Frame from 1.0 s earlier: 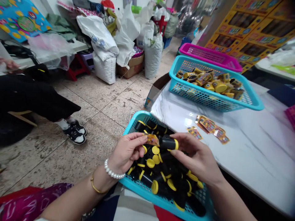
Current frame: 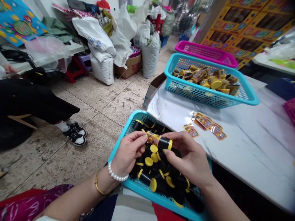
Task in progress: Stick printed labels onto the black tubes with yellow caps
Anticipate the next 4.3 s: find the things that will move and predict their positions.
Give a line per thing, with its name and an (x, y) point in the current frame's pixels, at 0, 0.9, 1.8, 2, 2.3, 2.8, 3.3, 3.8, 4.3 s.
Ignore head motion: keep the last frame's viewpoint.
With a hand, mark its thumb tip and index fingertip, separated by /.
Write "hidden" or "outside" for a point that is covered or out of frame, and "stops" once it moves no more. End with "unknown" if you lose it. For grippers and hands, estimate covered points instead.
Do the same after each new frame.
printed label sleeve: (153, 139) (155, 144) (161, 153) (217, 107) hidden hidden hidden hidden hidden
black tube with yellow cap: (164, 143) (157, 145) (162, 154) (218, 109) hidden hidden hidden hidden hidden
printed label sleeve: (191, 130) (191, 130) (191, 130) (191, 130) (191, 130) (189, 128) (172, 144) (163, 151) (159, 147)
left hand: (148, 135)/(147, 134) (163, 147)/(164, 141) (161, 142)/(162, 151) (162, 144)/(165, 146) (159, 151)/(161, 151) (162, 151)/(163, 154) (175, 149)/(174, 144) (157, 140)/(155, 137) (155, 147)/(156, 147)
right hand: (166, 150)/(167, 140) (163, 150)/(162, 144) (164, 161)/(161, 152) (212, 115)/(211, 108) (256, 82)/(263, 66) (189, 141)/(189, 134) (177, 156)/(173, 152) (164, 146)/(168, 158) (163, 149)/(163, 156)

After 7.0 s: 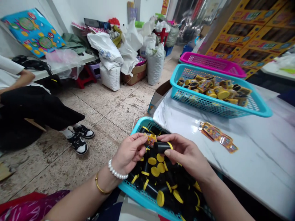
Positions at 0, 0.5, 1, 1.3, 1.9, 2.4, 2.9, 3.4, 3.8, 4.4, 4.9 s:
printed label sleeve: (151, 141) (153, 143) (152, 145) (154, 146) (154, 148) (155, 151) (157, 154) (154, 154) (181, 136) hidden hidden
black tube with yellow cap: (163, 147) (166, 146) (163, 150) (164, 149) (159, 150) (157, 151) (158, 155) (155, 155) (182, 136) hidden hidden
left hand: (149, 135)/(146, 138) (151, 136)/(148, 141) (150, 138)/(149, 142) (149, 141)/(150, 142) (159, 147)/(159, 141) (157, 148)/(156, 148) (158, 145)/(156, 151) (156, 143)/(153, 152) (159, 152)/(158, 146) (157, 165)/(158, 161) (162, 157)/(161, 157)
right hand: (165, 151)/(163, 142) (164, 148)/(166, 143) (161, 155)/(163, 148) (162, 152)/(164, 145) (166, 156)/(163, 145) (161, 158)/(159, 143) (162, 157)/(162, 154) (161, 158)/(159, 149) (187, 142)/(181, 131) (240, 117)/(236, 116) (215, 139)/(212, 137)

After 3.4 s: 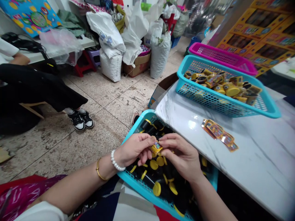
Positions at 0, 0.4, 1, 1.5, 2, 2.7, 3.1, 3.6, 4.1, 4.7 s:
printed label sleeve: (155, 147) (186, 131) hidden hidden hidden hidden hidden hidden hidden hidden
black tube with yellow cap: (156, 149) (187, 131) hidden hidden hidden hidden hidden hidden hidden hidden
printed label sleeve: hidden hidden hidden (219, 126) (160, 143) (156, 141) (153, 140) (155, 139) (149, 135) (153, 133)
left hand: (158, 136)/(154, 145) (160, 145)/(159, 139) (158, 158)/(158, 154) (164, 151)/(162, 150) (161, 145)/(159, 150) (150, 139)/(149, 142) (151, 140)/(148, 143) (153, 140)/(152, 139) (147, 131)/(144, 134) (154, 131)/(149, 133)
right hand: (163, 151)/(161, 143) (191, 138)/(187, 126) (251, 115)/(245, 115) (220, 136)/(217, 134) (162, 145)/(161, 139) (159, 139)/(156, 149) (155, 142)/(156, 144) (154, 144)/(157, 150) (145, 152)/(152, 143) (179, 144)/(176, 134)

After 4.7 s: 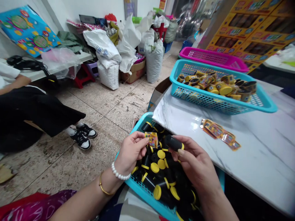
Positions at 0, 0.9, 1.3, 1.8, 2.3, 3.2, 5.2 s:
printed label sleeve: (151, 139) (154, 141) (154, 142) (156, 145) (161, 143) (160, 145) hidden
black tube with yellow cap: (174, 144) (172, 146) (167, 146) (166, 150) (169, 149) (162, 146) hidden
left hand: (151, 137)/(147, 140) (153, 139)/(147, 141) (153, 140)/(148, 139) (153, 142)/(151, 142) (140, 138)/(141, 125) (169, 148)/(168, 140) unknown
right hand: (177, 149)/(173, 138) (175, 151)/(173, 140) (170, 152)/(169, 141) (167, 156)/(168, 147) (172, 157)/(173, 148) (170, 154)/(168, 145) outside

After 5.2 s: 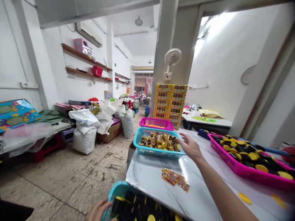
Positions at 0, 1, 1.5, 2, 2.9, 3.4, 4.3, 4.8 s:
right hand: (178, 139)/(179, 135) (153, 139)/(153, 133) (193, 160)/(192, 159) (200, 202)/(200, 202) (178, 176)/(175, 173) (165, 179)/(163, 177) (170, 190)/(170, 190) (167, 187)/(169, 192)

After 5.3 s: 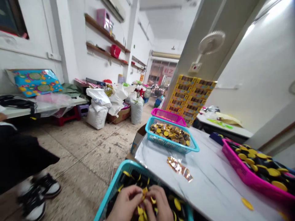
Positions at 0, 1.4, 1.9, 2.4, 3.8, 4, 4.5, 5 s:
printed label sleeve: (145, 193) (132, 191) (115, 170) (122, 176) (124, 183) (126, 187) (128, 191) (131, 189)
black tube with yellow cap: hidden hidden (123, 182) (130, 175) (132, 184) (134, 189) (131, 192) (133, 190)
left hand: (146, 192)/(145, 198) (131, 185)/(130, 191) (115, 168)/(113, 172) (121, 173)/(120, 175) (128, 184)/(128, 178) (131, 189)/(130, 184) (134, 193)/(134, 187) (134, 189)/(135, 185)
right hand: (148, 199)/(148, 193) (140, 186)/(137, 194) (123, 185)/(123, 180) (131, 175)/(132, 172) (133, 190)/(136, 179) (138, 195)/(136, 182) (139, 198)/(136, 189) (138, 197)/(137, 187)

